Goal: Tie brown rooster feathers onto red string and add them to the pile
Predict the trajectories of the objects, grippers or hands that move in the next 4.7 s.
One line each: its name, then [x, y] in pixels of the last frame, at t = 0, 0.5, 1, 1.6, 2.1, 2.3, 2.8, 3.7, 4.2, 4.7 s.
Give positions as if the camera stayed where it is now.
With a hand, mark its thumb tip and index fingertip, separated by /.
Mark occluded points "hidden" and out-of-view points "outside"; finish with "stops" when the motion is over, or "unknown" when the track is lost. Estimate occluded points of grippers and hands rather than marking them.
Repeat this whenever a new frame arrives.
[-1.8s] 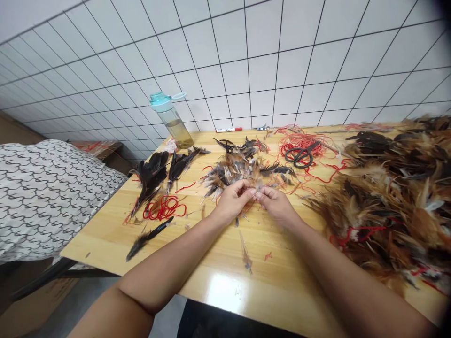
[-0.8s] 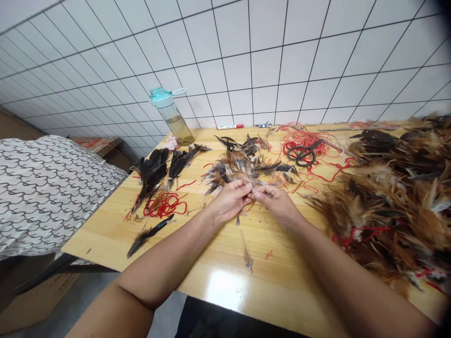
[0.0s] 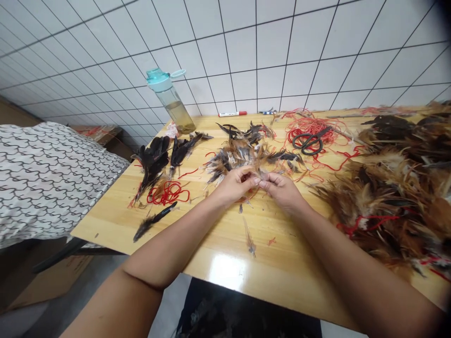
small bunch of brown feathers: [260, 170] [266, 166] [261, 171] [254, 177] [262, 165] [262, 165] [259, 171] [254, 177] [267, 164] [278, 161]
slender tan feather with grey base: [249, 238] [250, 243] [252, 191] hidden hidden hidden hidden hidden hidden hidden
left hand: [265, 180]/[259, 181] [250, 256]/[257, 257] [250, 193]/[250, 198] [248, 188]/[248, 191] [243, 187]/[244, 189] [248, 201]/[251, 203] [244, 185]/[247, 188] [249, 187]/[247, 188] [229, 180]/[234, 183] [235, 174]/[237, 175]
right hand: [257, 182]/[260, 186] [261, 175]/[267, 183] [258, 181]/[262, 187] [253, 189]/[256, 195] [259, 180]/[262, 186] [259, 179]/[264, 185] [257, 183]/[262, 190] [253, 191]/[257, 196] [261, 174]/[266, 182] [269, 170]/[275, 175]

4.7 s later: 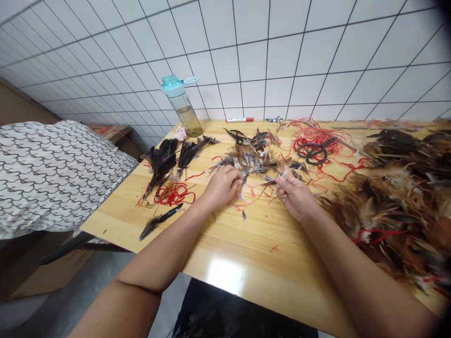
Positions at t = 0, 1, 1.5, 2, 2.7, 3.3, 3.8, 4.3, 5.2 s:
small bunch of brown feathers: [283, 170] [284, 167] [276, 172] [277, 170] [294, 165] [292, 164] [291, 165] [293, 165] [288, 166]
left hand: [240, 179]/[242, 181] [260, 176]/[263, 176] [268, 180]/[266, 183] [254, 165]/[259, 163] [261, 163]/[263, 164] [261, 172]/[261, 170] [256, 165]/[258, 166] [275, 166]/[276, 166] [287, 171]/[280, 169]
right hand: [275, 178]/[280, 183] [279, 178]/[280, 184] [273, 182]/[274, 188] [272, 180]/[275, 187] [288, 169]/[288, 177] [286, 170]/[284, 178] [284, 172]/[282, 178] [287, 170]/[285, 177] [283, 174]/[283, 181]

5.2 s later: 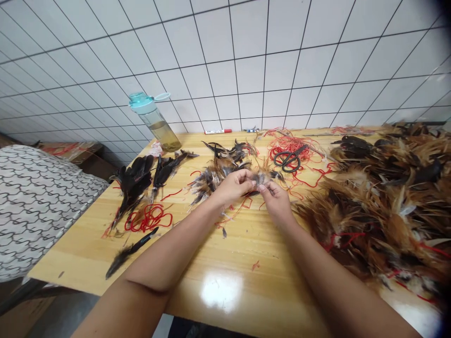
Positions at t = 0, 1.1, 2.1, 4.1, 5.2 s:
left hand: [261, 184]/[255, 181] [260, 187]/[259, 185] [260, 190]/[260, 185] [250, 182]/[251, 184] [254, 181]/[256, 177]
right hand: [259, 185]/[261, 192] [257, 190]/[259, 197] [253, 191]/[257, 197] unknown

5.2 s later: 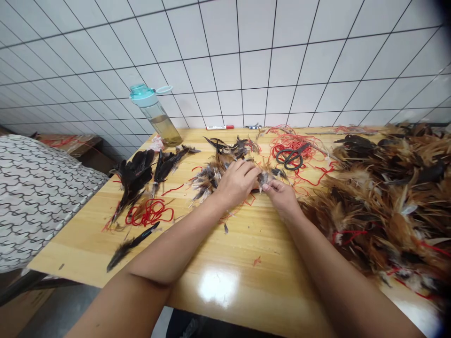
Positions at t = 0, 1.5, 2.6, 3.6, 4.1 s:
left hand: [257, 178]/[259, 174] [265, 181]/[255, 183] [263, 183]/[257, 185] [263, 182]/[260, 185] [265, 183]/[260, 183]

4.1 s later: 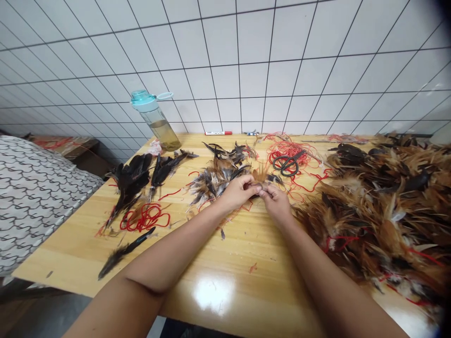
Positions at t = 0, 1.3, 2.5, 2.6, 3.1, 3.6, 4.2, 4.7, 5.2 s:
small bunch of brown feathers: [261, 177] [267, 179] [264, 177] [263, 178] [253, 184] [259, 181] [253, 185] [250, 187] [255, 183]
golden brown feather: hidden hidden [234, 172] [240, 175] [246, 180] [245, 180] hidden hidden hidden
left hand: [262, 189]/[257, 189] [237, 176]/[237, 173] [234, 176]/[232, 179] [240, 181]/[237, 183] [246, 187]/[242, 189] [247, 188]/[242, 184] [248, 193]/[240, 195] [250, 199]/[243, 199] [210, 167]/[211, 166]
right hand: [260, 191]/[259, 197] [264, 188]/[261, 192] [262, 189]/[259, 195] [261, 189]/[258, 195] [251, 196]/[250, 201] [255, 193]/[251, 195] [251, 197]/[251, 202] [250, 200]/[247, 205] [254, 195]/[253, 200]

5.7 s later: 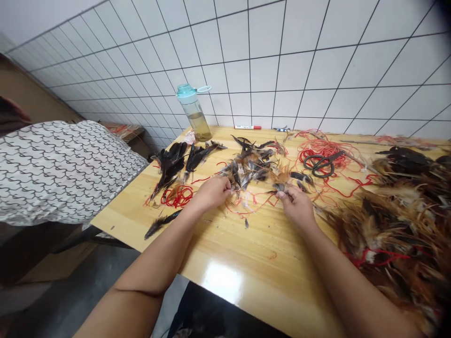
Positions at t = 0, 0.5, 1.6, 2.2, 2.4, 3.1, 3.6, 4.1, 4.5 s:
brown feather: hidden hidden hidden hidden [228, 177] [231, 173] [267, 177] [275, 175] hidden
left hand: [230, 191]/[229, 192] [227, 192]/[226, 193] [276, 190]/[269, 190] [245, 174]/[245, 175] [223, 185]/[224, 186] [228, 185]/[226, 186] [267, 190]/[262, 183] [276, 184]/[270, 182] [258, 171]/[253, 169]

